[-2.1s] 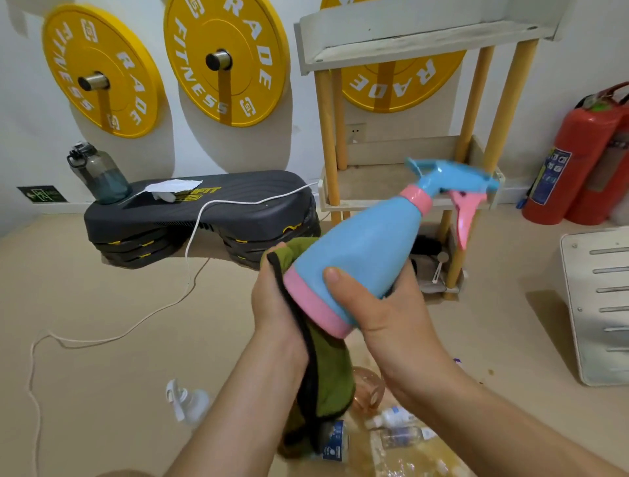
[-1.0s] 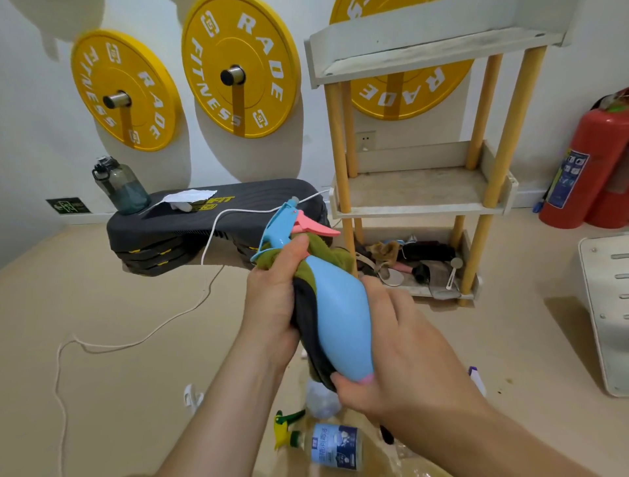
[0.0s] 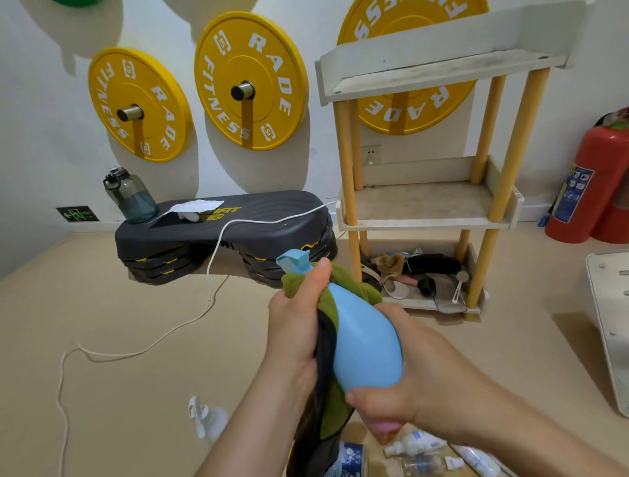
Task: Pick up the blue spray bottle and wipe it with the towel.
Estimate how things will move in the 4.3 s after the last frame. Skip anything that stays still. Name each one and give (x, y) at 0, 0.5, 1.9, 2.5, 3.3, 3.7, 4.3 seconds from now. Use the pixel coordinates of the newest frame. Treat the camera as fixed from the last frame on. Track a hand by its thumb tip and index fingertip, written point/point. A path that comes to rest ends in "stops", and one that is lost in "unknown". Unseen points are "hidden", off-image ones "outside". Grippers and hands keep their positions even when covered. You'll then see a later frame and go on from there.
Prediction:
blue spray bottle with pink trim: (359, 329) (412, 284) (366, 362) (383, 373) (366, 358) (367, 357) (379, 361)
green and grey towel: (324, 379) (300, 319) (303, 375) (318, 382) (321, 384) (322, 405) (314, 358)
left hand: (333, 262)/(339, 278) (234, 239)/(273, 244) (303, 248)/(301, 276) (325, 264)/(319, 300) (316, 306)/(324, 289) (335, 301)/(343, 296) (321, 265)/(329, 258)
right hand: (348, 402)/(354, 322) (465, 334)/(389, 286) (376, 370)/(346, 344) (379, 388)/(361, 353) (366, 397)/(380, 354) (371, 393)/(381, 341) (371, 367)/(385, 347)

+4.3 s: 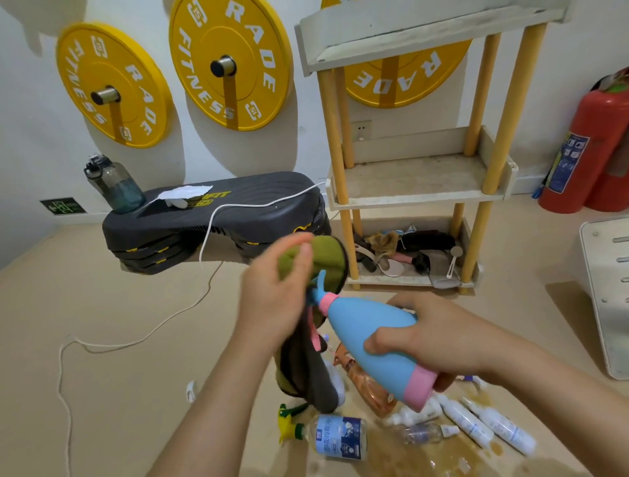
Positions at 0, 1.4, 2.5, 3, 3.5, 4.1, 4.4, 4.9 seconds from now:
blue spray bottle with pink trim: (371, 339) (366, 303) (362, 306) (342, 318) (348, 300) (346, 281) (374, 257) (345, 277)
green and grey towel: (305, 339) (304, 327) (315, 319) (276, 344) (310, 369) (307, 292) (333, 282) (307, 322)
left hand: (309, 244)/(317, 237) (273, 234)/(294, 238) (274, 249)/(285, 230) (274, 217)/(295, 246) (299, 238)/(314, 262) (258, 203)/(298, 192) (322, 229)/(333, 213) (331, 227)/(350, 244)
right hand: (363, 345)/(377, 325) (358, 299)/(366, 294) (337, 319)/(365, 291) (343, 328)/(328, 298) (328, 305)/(336, 276) (334, 285)/(335, 270) (355, 257)/(356, 251) (330, 306)/(333, 258)

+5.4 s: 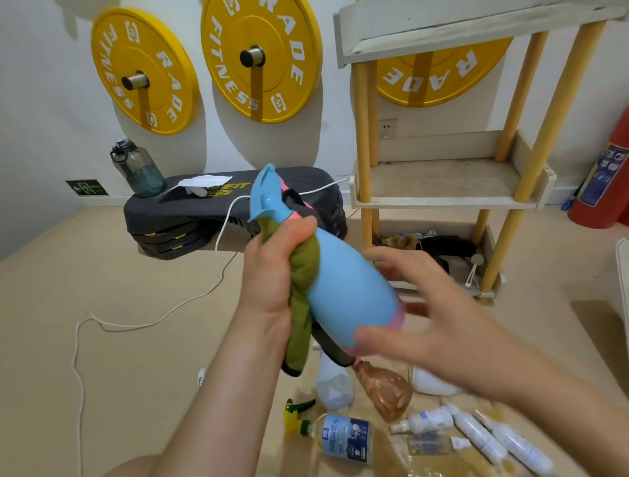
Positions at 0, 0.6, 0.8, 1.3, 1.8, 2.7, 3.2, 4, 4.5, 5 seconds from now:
blue spray bottle with pink trim: (339, 280) (337, 289) (343, 299) (384, 243) (450, 205) (438, 241) (387, 299) (376, 306) (378, 332) (389, 323)
green and grey towel: (303, 295) (299, 315) (299, 304) (373, 324) (425, 251) (396, 340) (356, 363) (341, 365) (295, 315) (295, 338)
left hand: (327, 219)/(309, 231) (316, 223)/(307, 229) (331, 231)/(326, 238) (362, 230)/(368, 240) (447, 247)/(430, 218) (385, 245)/(391, 255) (407, 283)/(390, 273) (355, 254)/(352, 273) (306, 210)/(289, 200) (222, 193)/(251, 220)
right hand: (347, 344)/(356, 255) (358, 372)/(355, 266) (336, 392)/(344, 284) (376, 298)/(388, 247) (430, 233)/(392, 245) (392, 279)/(425, 257) (366, 354)/(398, 283) (351, 351)/(387, 311) (383, 354)/(364, 312) (392, 381)/(386, 290)

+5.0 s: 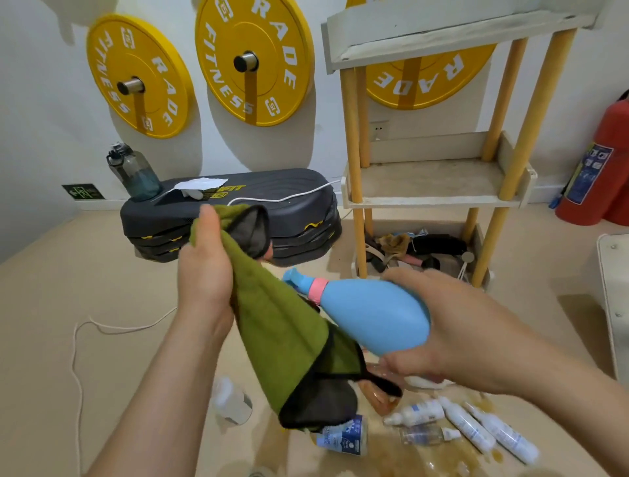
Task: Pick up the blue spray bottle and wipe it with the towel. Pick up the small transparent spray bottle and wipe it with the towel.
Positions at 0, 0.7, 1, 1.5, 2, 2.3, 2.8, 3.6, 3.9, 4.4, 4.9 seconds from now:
blue spray bottle with pink trim: (371, 313) (353, 297) (341, 297) (368, 241) (364, 238) (336, 246) (311, 298) (257, 369) (250, 375) stops
green and grey towel: (285, 329) (295, 338) (300, 369) (368, 329) (323, 410) (298, 386) (213, 427) (150, 357) (157, 367) (175, 361) (260, 374)
left hand: (214, 193)/(242, 219) (286, 251)/(293, 248) (299, 251)/(309, 267) (368, 267)/(383, 265) (368, 293)/(337, 263) (301, 300)/(304, 255) (254, 311)/(245, 290) (135, 297)/(138, 281) (136, 323)/(148, 313) (161, 313)/(172, 309) (216, 318)/(232, 292)
right hand: (374, 365)/(369, 282) (390, 322)/(366, 285) (385, 322)/(353, 282) (364, 287)/(404, 234) (364, 240)/(351, 255) (390, 222)/(354, 237) (326, 244)/(323, 255) (252, 350)/(253, 353) (241, 362)/(244, 366) (221, 328)/(229, 318) (284, 365)/(280, 369)

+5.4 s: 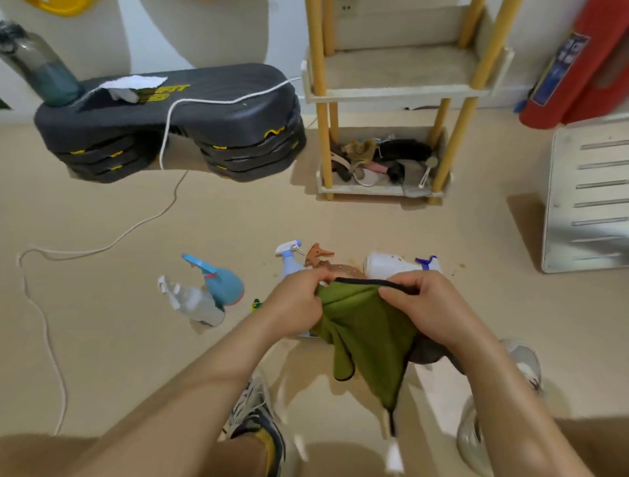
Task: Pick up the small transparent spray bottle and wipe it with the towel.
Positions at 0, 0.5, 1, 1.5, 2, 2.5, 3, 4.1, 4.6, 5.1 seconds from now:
green and grey towel: (371, 329) (387, 341) (409, 345) (412, 342) (387, 256) (387, 249) (421, 247) (336, 238) (338, 261) (329, 243)
small transparent spray bottle with purple label: (385, 317) (385, 317) (385, 317) (395, 329) (372, 258) (385, 173) (413, 188) (340, 187) (344, 207) (328, 166)
left hand: (309, 295)/(336, 284) (337, 321)/(341, 303) (381, 314)/(386, 306) (394, 324)/(391, 320) (381, 246)/(380, 263) (365, 183)/(357, 162) (397, 202)/(378, 202) (367, 147)/(360, 152) (358, 157)/(347, 151) (315, 90)/(336, 117)
right hand: (380, 289)/(373, 299) (402, 323)/(401, 334) (422, 334)/(413, 325) (431, 336)/(416, 327) (379, 270)/(371, 246) (410, 190)/(386, 175) (446, 205)/(424, 184) (331, 208)/(325, 195) (343, 215)/(334, 179) (328, 200)/(317, 186)

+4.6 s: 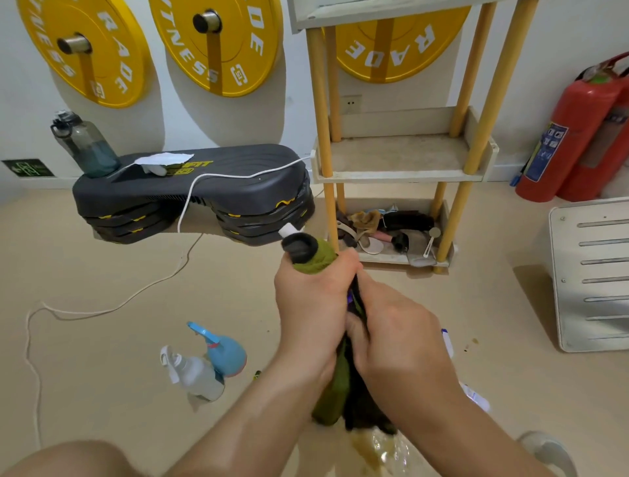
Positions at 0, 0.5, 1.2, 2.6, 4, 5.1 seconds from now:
green and grey towel: (339, 354) (331, 336) (357, 363) (354, 303) (386, 347) (337, 321)
small transparent spray bottle with purple label: (346, 293) (330, 256) (403, 260) (404, 309) (392, 245) (317, 203)
left hand: (358, 253)/(347, 248) (319, 201)/(338, 219) (403, 271)/(387, 264) (348, 217)/(371, 222) (391, 246)/(385, 209) (316, 178)/(340, 189)
right hand: (344, 306)/(337, 269) (330, 293)/(320, 278) (397, 238)/(379, 245) (374, 244)/(350, 262) (404, 225)/(371, 204) (349, 243)/(325, 294)

